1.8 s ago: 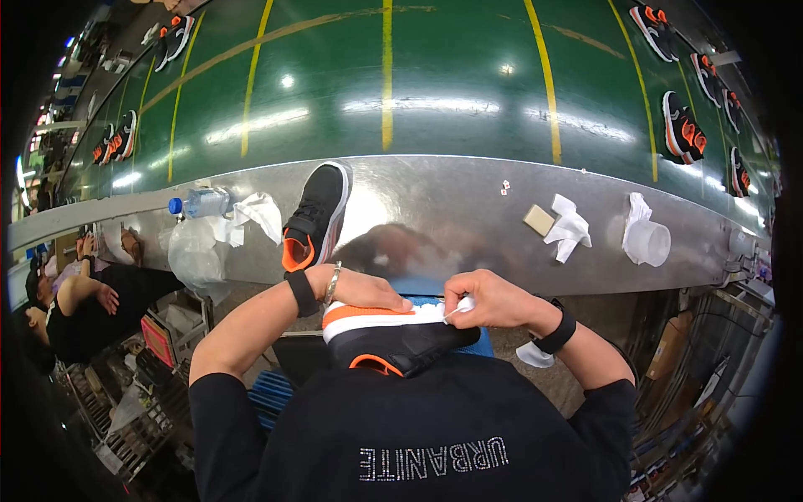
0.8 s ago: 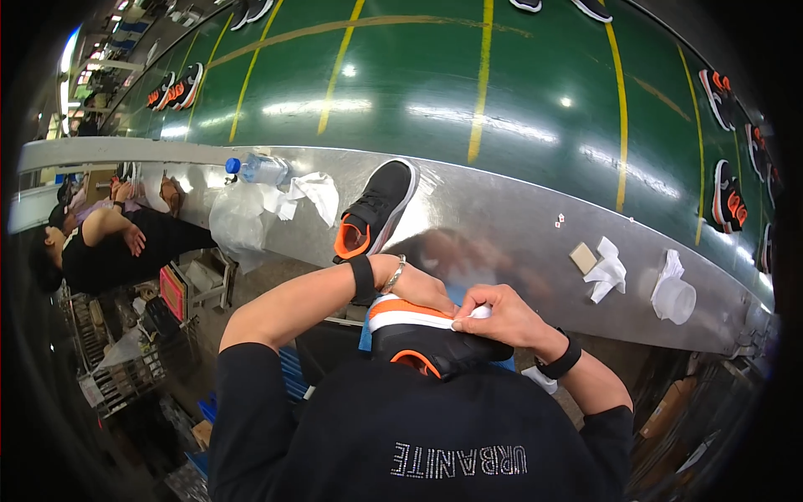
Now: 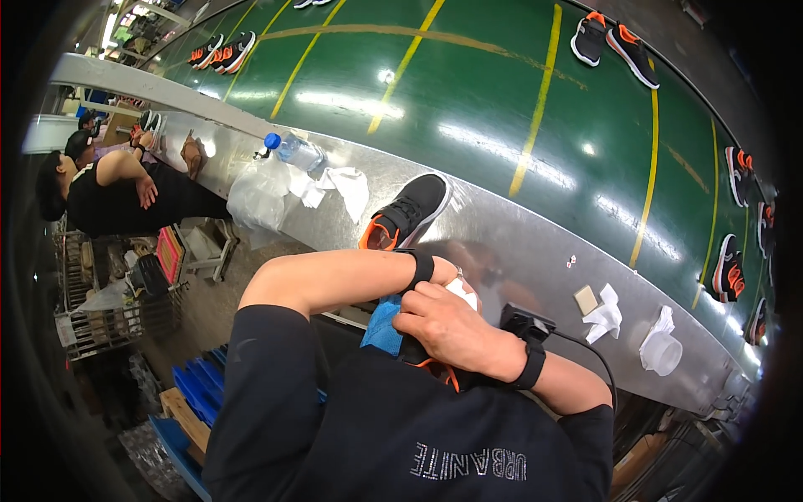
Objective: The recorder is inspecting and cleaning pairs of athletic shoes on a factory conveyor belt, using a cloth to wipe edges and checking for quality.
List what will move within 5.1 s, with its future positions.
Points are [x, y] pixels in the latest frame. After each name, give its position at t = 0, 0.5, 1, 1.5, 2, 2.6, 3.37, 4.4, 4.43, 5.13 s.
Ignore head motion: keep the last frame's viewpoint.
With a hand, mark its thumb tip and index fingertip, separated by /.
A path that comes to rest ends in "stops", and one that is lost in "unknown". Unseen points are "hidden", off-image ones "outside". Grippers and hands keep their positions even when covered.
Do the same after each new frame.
black and orange sneaker: hidden hidden [447, 326] [454, 303] [455, 247] [453, 252] [477, 251] stops
black and orange sneaker: [405, 213] [405, 213] [405, 213] [405, 213] [405, 213] [405, 213] [405, 213] [389, 249] [390, 251] [382, 252]
white wiping cloth: [484, 328] [529, 316] [568, 304] [531, 301] [533, 246] [504, 258] [518, 314] [417, 238] [418, 238] [415, 219]
right hand: [420, 332]/[404, 328] [440, 329]/[412, 316] [564, 302]/[559, 290] [534, 276]/[534, 274] [529, 232]/[530, 230] [501, 258]/[503, 249] [533, 294]/[528, 286] [411, 237]/[414, 235] [412, 236]/[415, 234] [413, 221]/[415, 217]

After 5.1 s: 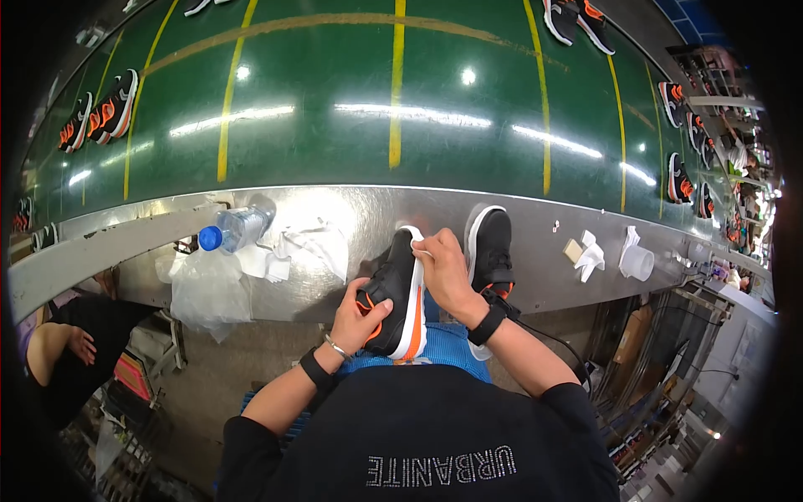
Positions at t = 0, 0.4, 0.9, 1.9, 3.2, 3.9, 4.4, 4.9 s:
black and orange sneaker: [395, 295] [394, 286] [411, 246] [437, 316] [442, 325] [409, 306] [400, 260] [387, 226]
white wiping cloth: [420, 250] [437, 272] [464, 309] [497, 331] [504, 264] [477, 359] [492, 303] [523, 307]
left hand: [390, 305]/[371, 281] [385, 292]/[384, 286] [406, 252]/[407, 242] [377, 316]/[385, 251] [431, 271]/[443, 232] [384, 261]/[397, 221] [356, 221]/[356, 186] [331, 226]/[320, 196]
right hand: [420, 253]/[419, 247] [416, 341]/[410, 337] [447, 292]/[446, 288] [477, 326]/[474, 317] [472, 256]/[474, 249] [457, 355]/[452, 350] [462, 290]/[462, 283] [511, 285]/[509, 280]

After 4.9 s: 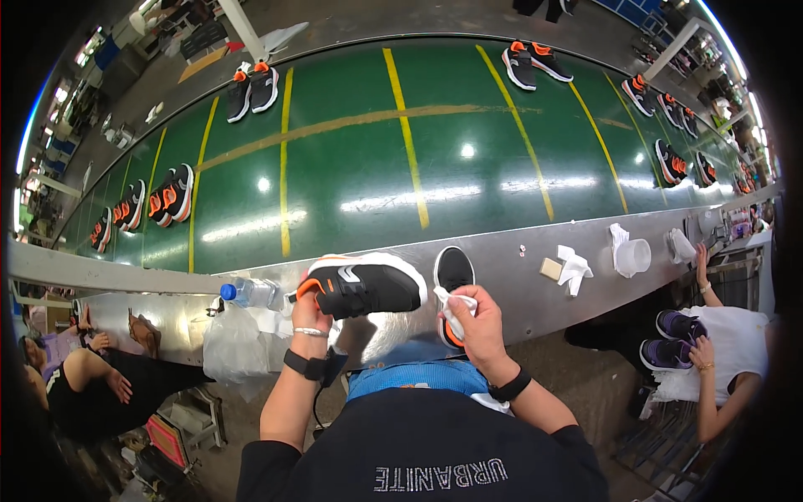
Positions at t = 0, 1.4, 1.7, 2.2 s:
black and orange sneaker: [454, 281] [432, 296] [434, 288] [499, 241]
black and orange sneaker: [364, 285] [386, 289] [386, 283] [449, 250]
white wiping cloth: [454, 310] [522, 296] stops
left hand: [319, 288]/[310, 268] [377, 323]/[372, 300] [380, 318]/[373, 293] [352, 302]/[355, 294]
right hand: [452, 299]/[453, 297] [437, 317]/[457, 288] [423, 333]/[427, 299] [461, 288]/[469, 259]

